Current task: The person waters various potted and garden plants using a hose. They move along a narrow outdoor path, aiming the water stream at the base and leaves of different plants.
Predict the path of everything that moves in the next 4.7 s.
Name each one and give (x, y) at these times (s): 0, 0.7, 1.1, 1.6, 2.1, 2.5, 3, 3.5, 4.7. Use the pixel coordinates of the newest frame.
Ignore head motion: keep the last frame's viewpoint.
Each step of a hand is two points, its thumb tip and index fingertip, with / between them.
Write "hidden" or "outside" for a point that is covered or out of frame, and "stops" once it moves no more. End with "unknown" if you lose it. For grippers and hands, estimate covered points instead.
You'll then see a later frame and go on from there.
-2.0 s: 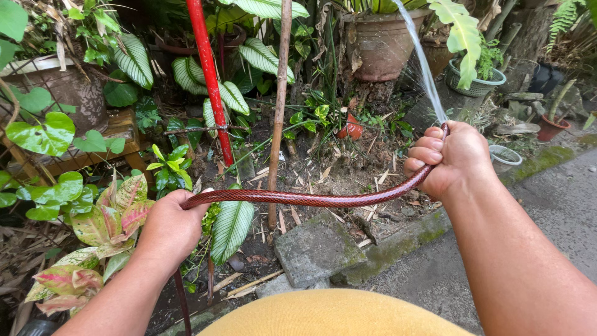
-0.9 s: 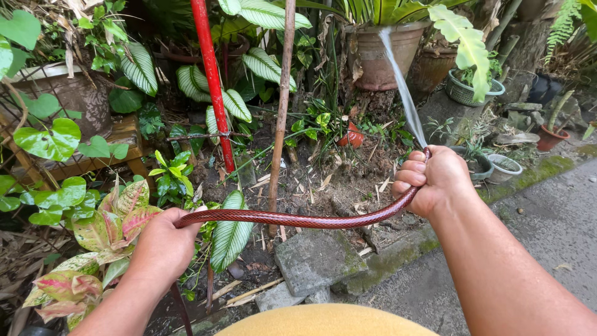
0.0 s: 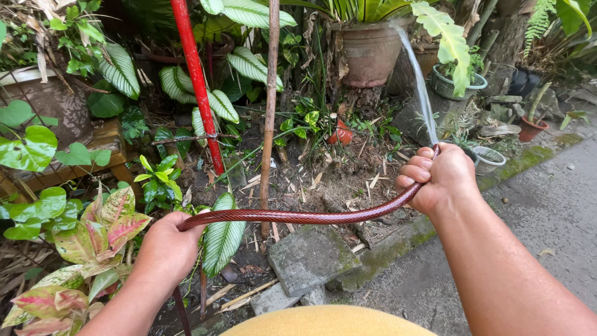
dark red garden hose: (308, 217) (313, 219) (309, 225) (307, 228) (279, 241) (244, 251) (227, 256) (226, 259) (233, 245)
left hand: (204, 220)/(200, 230) (209, 222)/(206, 230) (210, 222)/(207, 232) (206, 225)/(203, 233) (168, 238)/(164, 251) (116, 269)/(117, 276) (97, 289)/(101, 289) (97, 289)/(93, 306) (108, 292)/(105, 297)
right hand: (436, 147)/(433, 153) (445, 145)/(438, 152) (438, 147)/(433, 154) (436, 142)/(429, 152) (374, 143)/(377, 150) (326, 131)/(327, 139) (303, 127)/(303, 137) (300, 129)/(300, 138) (318, 150)/(318, 157)

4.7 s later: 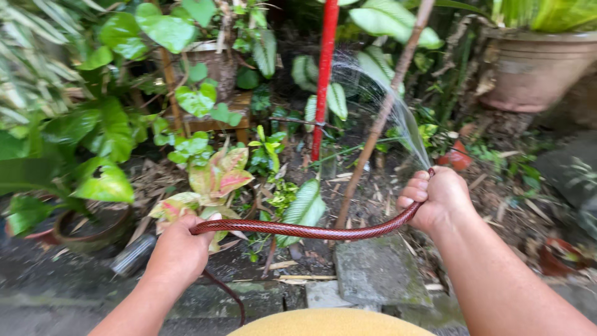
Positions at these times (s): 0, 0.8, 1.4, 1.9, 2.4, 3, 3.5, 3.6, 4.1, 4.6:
dark red garden hose: (315, 232) (370, 250) (367, 231) (366, 246) (365, 250) (333, 252) (280, 260) (270, 269) (260, 264) (272, 275)
left hand: (213, 230)/(210, 233) (274, 212)/(267, 221) (267, 207)/(262, 213) (277, 213)/(273, 217) (277, 218)/(272, 223) (240, 226)/(238, 227) (174, 250)/(169, 263) (166, 260)/(165, 268) (149, 271)/(146, 289) (166, 262)/(161, 285)
right hand: (427, 170)/(427, 176) (491, 195)/(490, 200) (502, 172)/(496, 179) (492, 222)/(490, 225) (501, 236)/(496, 237) (438, 213)/(436, 216) (360, 192)/(359, 197) (343, 190)/(343, 196) (322, 141)/(324, 150) (327, 140)/(328, 154)

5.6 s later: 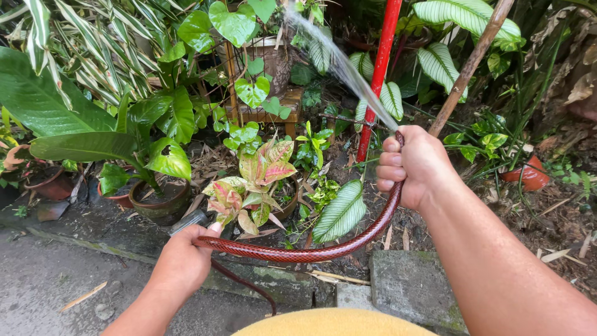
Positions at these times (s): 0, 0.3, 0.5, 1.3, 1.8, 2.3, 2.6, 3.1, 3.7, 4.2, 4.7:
dark red garden hose: (315, 255) (316, 252) (315, 253) (314, 255) (315, 253) (310, 258) (309, 255) (308, 259) (309, 260) (302, 270) (302, 298)
left hand: (219, 230)/(213, 247) (218, 229)/(213, 245) (217, 229)/(211, 247) (216, 233)/(212, 248) (218, 232)/(214, 251) (212, 234)/(208, 254) (210, 233)/(206, 251) (212, 236)/(208, 253) (210, 241)/(207, 263) (203, 245)/(198, 265) (215, 256)/(208, 278)
right hand: (399, 133)/(399, 145) (399, 128)/(400, 140) (398, 129)/(397, 142) (397, 138)/(395, 151) (398, 143)/(398, 153) (385, 140)/(387, 151) (387, 133)/(387, 146) (385, 143)/(385, 155) (376, 124)/(380, 140) (356, 135)/(360, 152) (361, 226)/(362, 231)

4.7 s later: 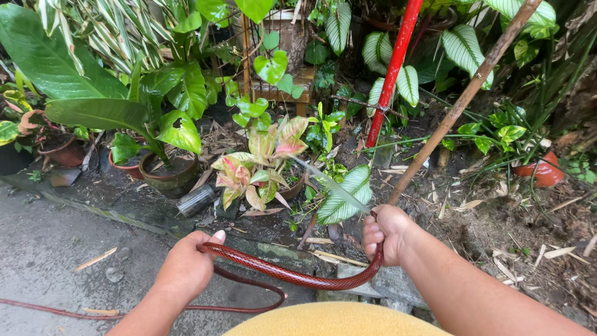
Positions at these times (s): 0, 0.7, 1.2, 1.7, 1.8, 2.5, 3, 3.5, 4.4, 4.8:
dark red garden hose: (308, 281) (372, 261) (508, 310) outside outside (533, 327) (524, 328) (523, 335) outside outside
left hand: (224, 234)/(216, 255) (290, 219)/(284, 220) (415, 216)/(400, 218) (417, 237)/(406, 238) (420, 230)/(413, 232) (410, 226)/(401, 228) (409, 226)/(398, 230) (407, 233)/(395, 236) (408, 241)/(400, 241) (408, 243)/(398, 242)
right hand: (371, 214)/(372, 219) (512, 253)/(509, 260) outside outside outside outside outside outside outside outside

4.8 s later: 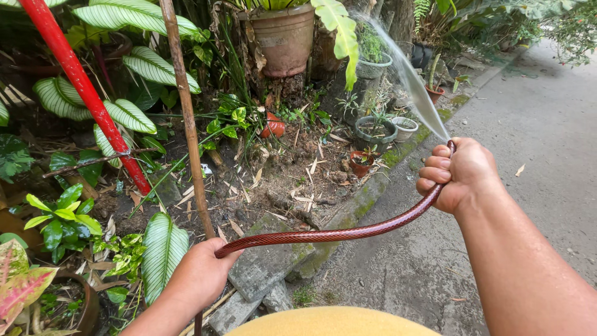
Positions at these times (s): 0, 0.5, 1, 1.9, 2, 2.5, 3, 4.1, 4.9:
dark red garden hose: (345, 234) (352, 249) (359, 258) (354, 259) (353, 264) (358, 269) (340, 268) (307, 234) (374, 334)
left hand: (240, 253)/(234, 258) (250, 262)/(244, 271) (253, 263)/(246, 272) (249, 261)/(243, 270) (250, 263)/(241, 274) (259, 266)/(250, 275) (238, 264)/(233, 270) (198, 266)/(191, 278) (276, 280)/(268, 286)
right hand: (451, 144)/(451, 150) (467, 170)/(464, 175) (482, 174)/(480, 179) (481, 179)/(476, 185) (478, 193)/(472, 199) (485, 227)/(482, 230) (428, 177)/(432, 187) (389, 118)/(391, 127) (499, 277)/(501, 292)

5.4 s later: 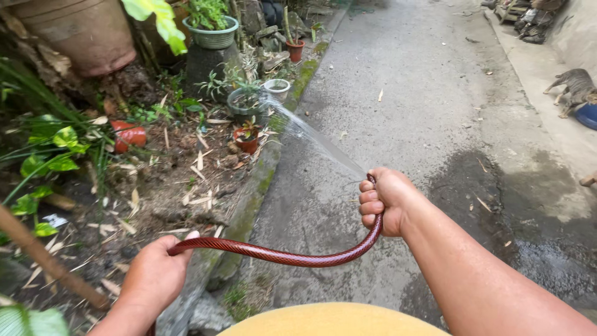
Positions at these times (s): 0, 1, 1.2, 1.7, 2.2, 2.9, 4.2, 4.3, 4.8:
dark red garden hose: (294, 259) (322, 87) (328, 72) (331, 63) (340, 48) (356, 47) (364, 48) (365, 48) (374, 12)
left hand: (193, 241)/(186, 259) (269, 54)/(266, 72) (276, 39)/(271, 56) (285, 65)/(281, 78) (302, 70)/(301, 76) (317, 81)/(314, 84) (323, 77)/(320, 81) (323, 71)/(322, 81) (334, 42)/(333, 49)
right hand: (369, 174)/(372, 185) (357, 22)/(363, 27) (355, 11)/(360, 14) (336, 8)/(341, 10) outside outside outside outside outside

